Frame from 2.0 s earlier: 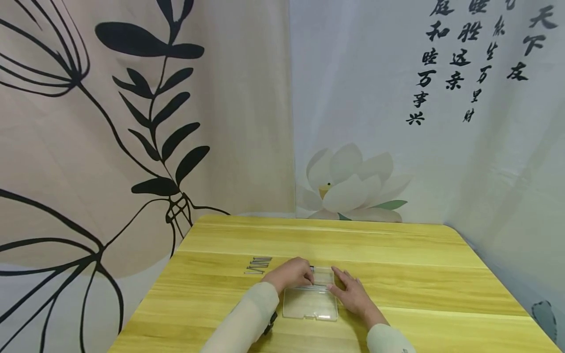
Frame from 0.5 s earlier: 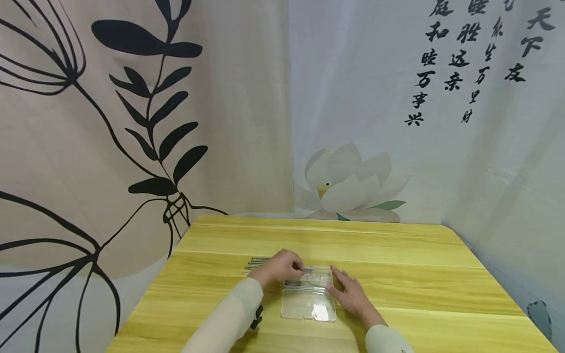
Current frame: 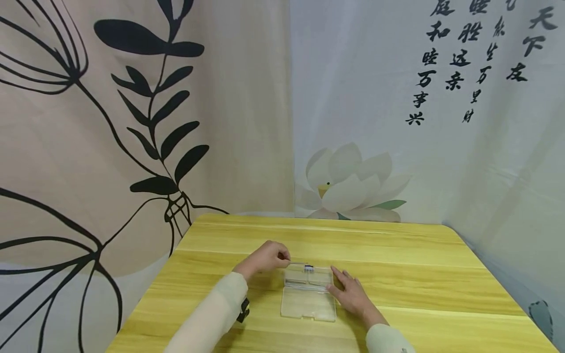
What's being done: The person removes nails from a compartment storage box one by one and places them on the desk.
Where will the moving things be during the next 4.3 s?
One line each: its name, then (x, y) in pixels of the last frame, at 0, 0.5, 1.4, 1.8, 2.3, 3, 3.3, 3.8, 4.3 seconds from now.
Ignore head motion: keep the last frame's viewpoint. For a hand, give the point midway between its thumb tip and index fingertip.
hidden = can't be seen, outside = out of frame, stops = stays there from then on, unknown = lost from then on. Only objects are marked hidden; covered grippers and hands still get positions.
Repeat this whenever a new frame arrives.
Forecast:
metal nail: (297, 263) (276, 258) (253, 269) (252, 274) stops
left hand: (285, 263) (263, 261) (239, 270) (239, 273) (239, 273) (244, 263) (258, 257) (290, 261) (307, 272)

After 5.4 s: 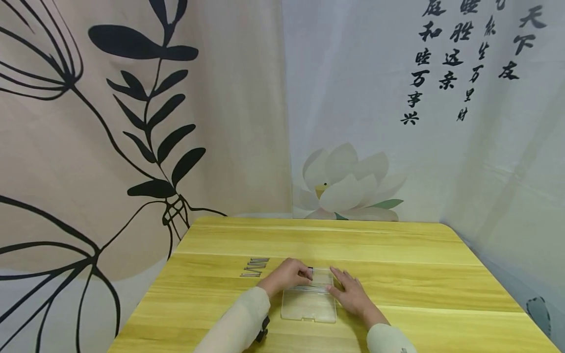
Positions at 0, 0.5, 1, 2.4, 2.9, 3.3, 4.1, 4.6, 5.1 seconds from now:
metal nail: hidden hidden hidden hidden hidden (310, 270) (283, 260) (260, 261) (251, 271)
left hand: (307, 282) (307, 284) (307, 285) (305, 286) (299, 278) (295, 270) (271, 260) (248, 263) (238, 272)

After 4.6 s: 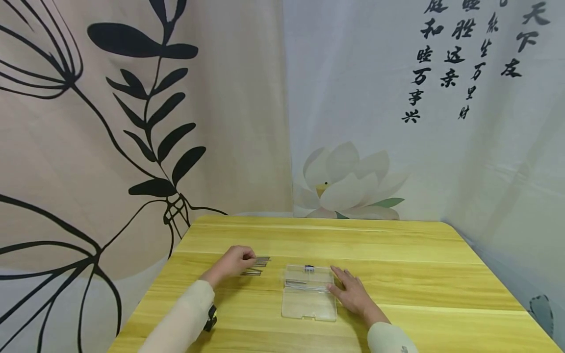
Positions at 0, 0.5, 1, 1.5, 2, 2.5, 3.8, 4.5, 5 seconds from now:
metal nail: (261, 260) (252, 269) (251, 273) stops
left hand: (250, 262) (239, 271) (239, 274) (238, 274) (236, 271) (247, 265) (305, 273) (306, 278) (307, 282)

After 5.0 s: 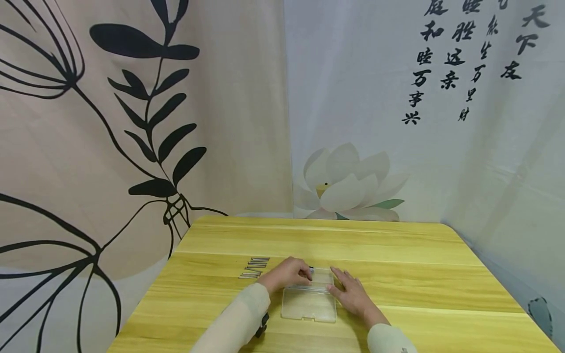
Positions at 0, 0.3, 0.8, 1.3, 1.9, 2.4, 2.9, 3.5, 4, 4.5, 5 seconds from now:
left hand: (306, 283) (307, 284) (307, 284) (308, 285) (303, 283) (300, 284) (299, 284) (301, 284) (301, 284) (303, 281) (295, 266)

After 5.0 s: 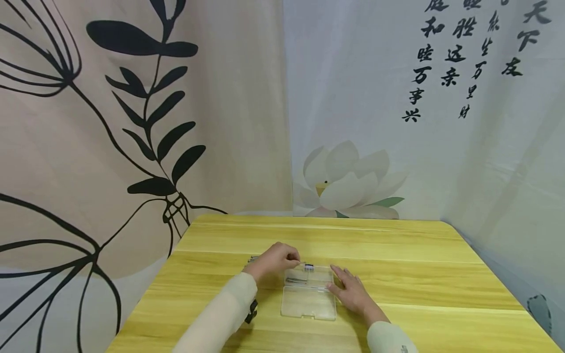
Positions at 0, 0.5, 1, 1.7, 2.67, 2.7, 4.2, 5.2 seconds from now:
metal nail: (305, 263) (286, 259) (261, 260) (249, 274) (248, 278) (248, 278) hidden (246, 278)
left hand: (295, 264) (275, 259) (255, 261) (245, 273) (246, 276) (246, 276) (287, 263) (304, 277)

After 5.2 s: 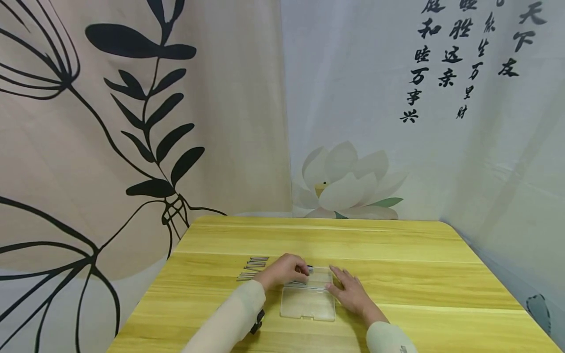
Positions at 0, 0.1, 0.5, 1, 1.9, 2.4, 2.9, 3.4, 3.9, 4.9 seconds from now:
metal nail: hidden hidden hidden hidden hidden hidden hidden hidden (307, 269) (267, 254)
left hand: (303, 278) (303, 279) (306, 283) (307, 283) (307, 284) (307, 285) (306, 284) (304, 281) (293, 269) (254, 255)

